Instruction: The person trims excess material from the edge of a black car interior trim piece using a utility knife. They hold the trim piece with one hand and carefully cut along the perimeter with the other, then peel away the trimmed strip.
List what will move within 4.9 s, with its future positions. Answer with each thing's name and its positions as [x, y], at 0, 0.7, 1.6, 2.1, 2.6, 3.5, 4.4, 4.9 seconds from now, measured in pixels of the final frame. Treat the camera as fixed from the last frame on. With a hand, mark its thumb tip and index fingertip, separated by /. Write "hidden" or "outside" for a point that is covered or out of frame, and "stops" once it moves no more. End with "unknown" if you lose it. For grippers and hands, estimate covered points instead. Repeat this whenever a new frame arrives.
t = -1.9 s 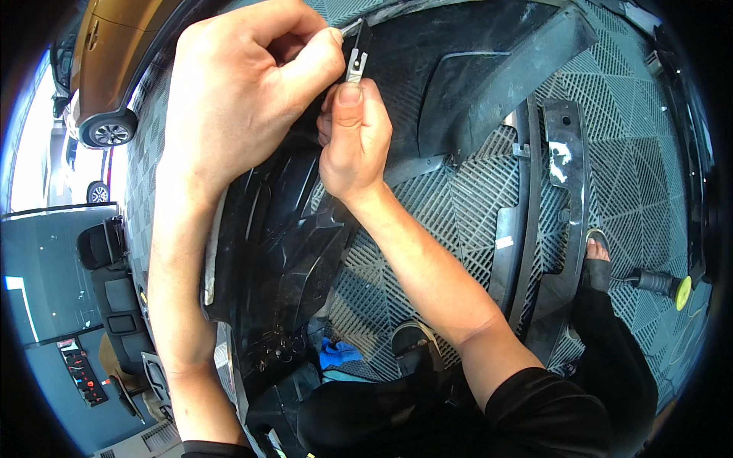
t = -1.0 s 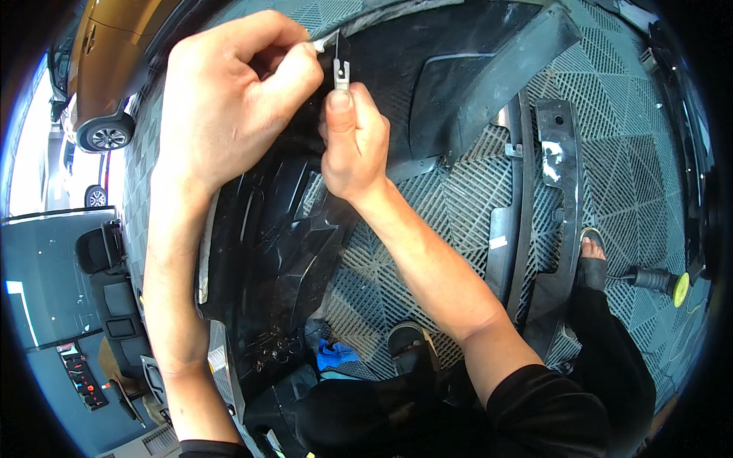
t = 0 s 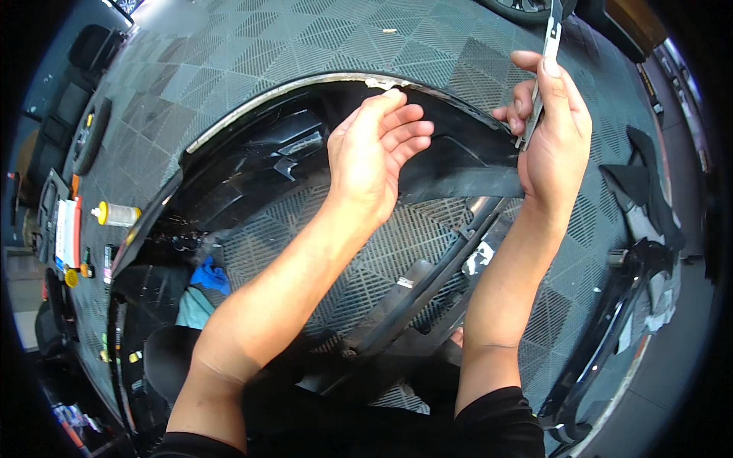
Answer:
silver utility knife: [547, 66] [521, 59] [259, 87] [267, 82] [254, 81] [240, 84] [241, 82] [240, 88]
left hand: [386, 90]/[403, 98] [410, 87]/[423, 99] [166, 187]/[148, 174] [193, 162]/[188, 155] stops
right hand: [546, 61]/[512, 57] [524, 56]/[495, 67] [270, 90]/[247, 83] [277, 88]/[260, 77] [264, 84]/[248, 77] [250, 86]/[237, 79] [250, 84]/[241, 77] [250, 91]/[237, 82]

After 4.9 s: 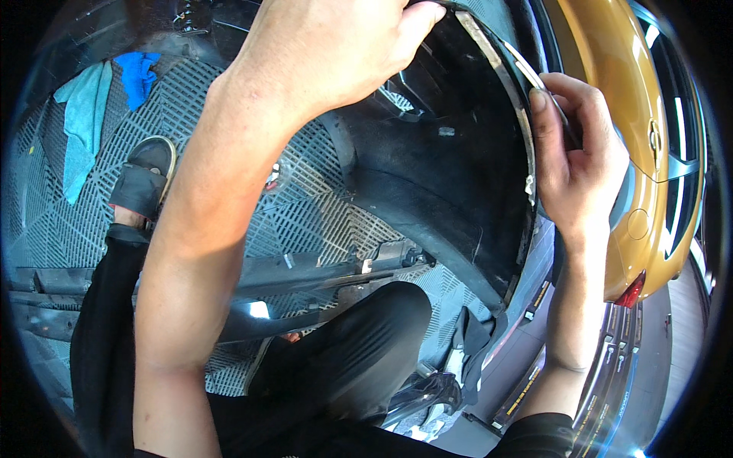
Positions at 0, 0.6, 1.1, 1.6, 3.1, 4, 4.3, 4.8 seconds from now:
silver utility knife: [538, 86] [367, 175] [315, 181] [307, 201] [301, 198] [302, 199] stops
single-edge razor blade: hidden hidden hidden hidden hidden [244, 141] [228, 143] [260, 111]
left hand: [437, 10]/outside [297, 166]/[295, 168] [306, 221]/[308, 215] [262, 142]/[264, 135] [264, 175]/[260, 171] [232, 144]/[231, 140] [219, 146]/[220, 142] [247, 115]/[254, 93]
right hand: [539, 100]/[544, 83] [368, 186]/[368, 182] [312, 190]/[321, 185] [304, 194]/[313, 191] [298, 198]/[304, 197] [298, 196]/[308, 203] [300, 195]/[309, 204] [324, 156]/[325, 159]

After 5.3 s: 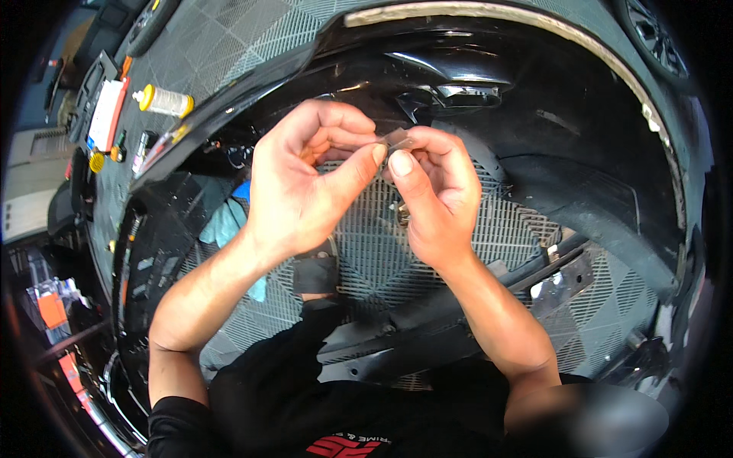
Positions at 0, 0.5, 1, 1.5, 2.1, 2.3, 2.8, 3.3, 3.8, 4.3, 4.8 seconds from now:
single-edge razor blade: [395, 142] [391, 44] [383, 32] [383, 30] [388, 32] [388, 36] [394, 34] [390, 30] [389, 25] stops
left hand: [377, 153]/[365, 123] [312, 53]/outside [349, 56]/outside [348, 48]/outside [353, 54]/outside [346, 54]/outside [347, 52]/outside [359, 52]/outside [351, 46]/outside [349, 45]/outside [345, 39]/outside
right hand: [396, 162]/[400, 142] [400, 60]/[394, 37] [392, 45]/[388, 35] [392, 42]/[398, 31] [401, 43]/[405, 35] [396, 40]/[401, 38] [441, 35]/[410, 32] [414, 37]/[407, 31] [414, 31]/[406, 30] [416, 34]/[411, 30] [412, 27]/[407, 29]

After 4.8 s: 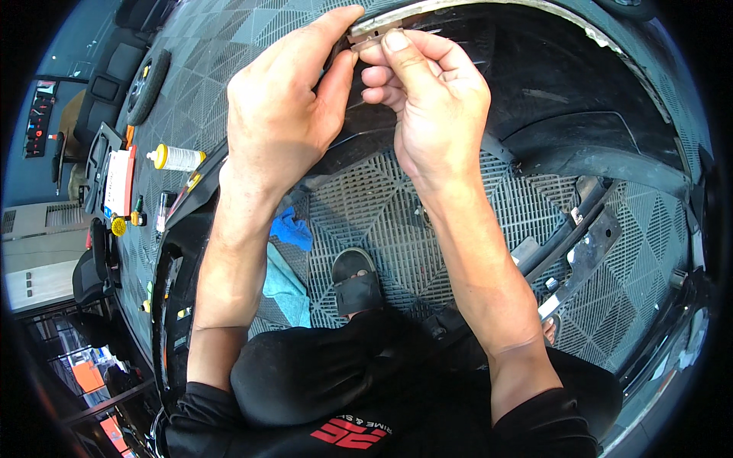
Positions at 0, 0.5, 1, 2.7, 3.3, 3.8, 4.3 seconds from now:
right hand: [395, 34]/[392, 38] [396, 30]/[394, 32] [398, 28]/[395, 32] [382, 39]/[368, 56] [385, 34]/[366, 52] [383, 32]/[366, 54] [378, 30]/[369, 50]

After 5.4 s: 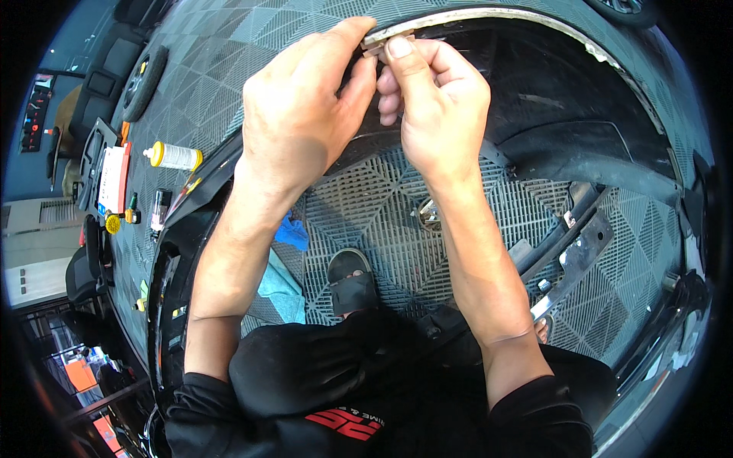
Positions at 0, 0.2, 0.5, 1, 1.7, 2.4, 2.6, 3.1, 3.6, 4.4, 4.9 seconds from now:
single-edge razor blade: [387, 46] [386, 45] [385, 45] [385, 45] [391, 48] [445, 81] [509, 91] [441, 15] [409, 16] [376, 32] [390, 20]
left hand: [366, 59]/[373, 18] [365, 60]/[375, 22] [365, 59]/[376, 22] [366, 63]/[369, 25] [312, 62]/[300, 15] [361, 90]/[378, 73] [364, 56]/[398, 42] [373, 49]/[396, 40] [375, 49]/[401, 38] [374, 46]/[399, 46] [372, 42]/[395, 45]
right hand: [394, 39]/[383, 58] [395, 38]/[383, 57] [396, 38]/[385, 57] [397, 41]/[384, 60] [406, 48]/[394, 57] [453, 79]/[449, 84] [519, 88]/[526, 88] [464, 28]/outside [436, 10]/[416, 1] [376, 26]/[385, 18] [422, 3]/[395, 8]

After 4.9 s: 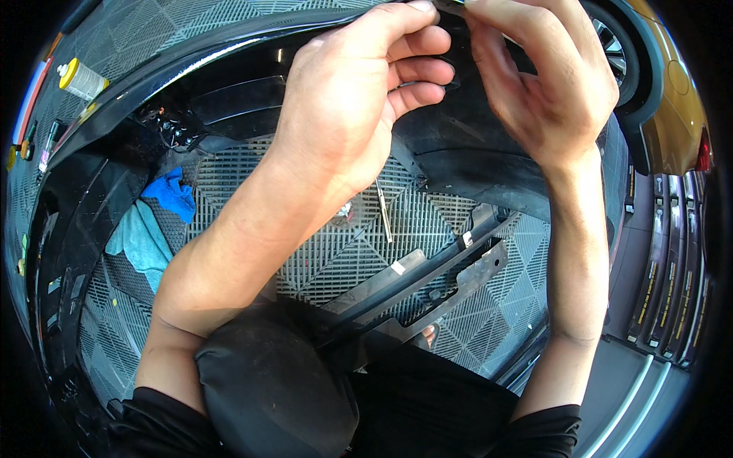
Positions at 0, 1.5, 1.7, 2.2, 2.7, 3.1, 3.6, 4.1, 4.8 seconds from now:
single-edge razor blade: [457, 3] hidden hidden [452, 2] [467, 7] [479, 12] [457, 7] [452, 2] [449, 5]
left hand: [407, 11]/[424, 26] [410, 5]/[430, 30] [409, 5]/[428, 29] [414, 6]/[434, 31] [411, 8]/[436, 33] [415, 9]/[440, 35] [418, 11]/[444, 36] [416, 13]/[445, 40] [431, 1]/[456, 31]
right hand: [491, 10]/[488, 1] [482, 5]/outside [489, 10]/[480, 5] [483, 11]/[478, 8] [489, 6]/outside [508, 20]/[507, 13] [488, 15]/[485, 5] [486, 13]/outside [478, 7]/[471, 1]

